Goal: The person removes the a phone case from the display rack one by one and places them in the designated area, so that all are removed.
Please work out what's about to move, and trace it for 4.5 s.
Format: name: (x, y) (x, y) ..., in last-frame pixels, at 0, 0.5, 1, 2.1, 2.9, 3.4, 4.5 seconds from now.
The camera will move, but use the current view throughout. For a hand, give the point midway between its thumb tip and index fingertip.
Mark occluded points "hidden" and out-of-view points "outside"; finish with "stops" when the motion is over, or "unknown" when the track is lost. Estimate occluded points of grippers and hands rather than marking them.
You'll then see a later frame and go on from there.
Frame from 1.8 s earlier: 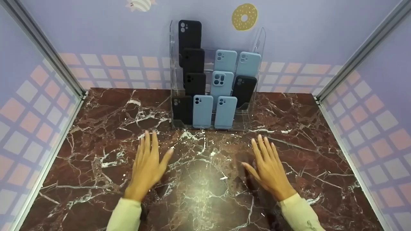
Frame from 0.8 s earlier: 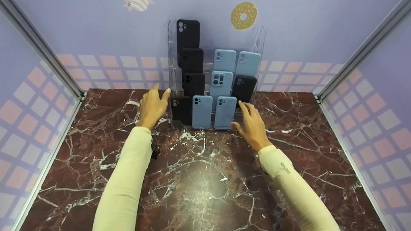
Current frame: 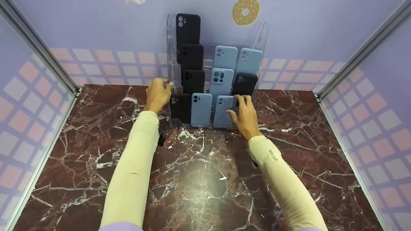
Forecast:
light blue phone case: (224, 112) (224, 113) (227, 108) (206, 150) (200, 153) stops
right hand: (229, 100) (232, 100) (237, 97) (214, 130) (206, 134) (208, 133) (207, 96)

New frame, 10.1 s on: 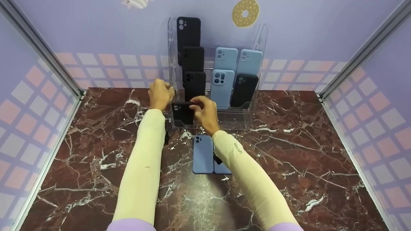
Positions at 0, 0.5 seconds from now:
black phone case: (183, 114) (191, 108)
right hand: (189, 101) (199, 95)

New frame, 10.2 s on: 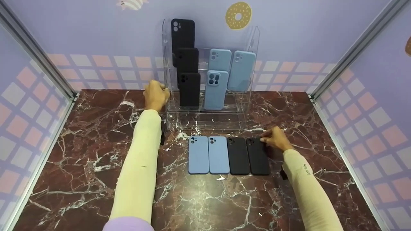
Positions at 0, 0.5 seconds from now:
right hand: (259, 135) (253, 116)

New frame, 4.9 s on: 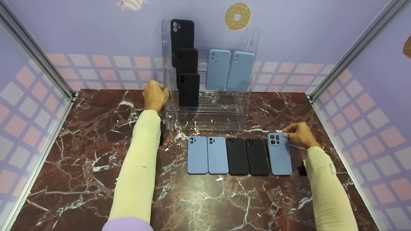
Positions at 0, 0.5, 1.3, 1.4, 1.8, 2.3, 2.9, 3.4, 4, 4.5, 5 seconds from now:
left hand: (164, 86) (163, 86) (164, 86) (164, 86) (164, 86) (163, 86) (164, 86) (165, 85) (165, 81) (180, 73) (185, 74)
right hand: (282, 131) (277, 135) (277, 133) (276, 131) (265, 122) (245, 120) (241, 117) (244, 115) stops

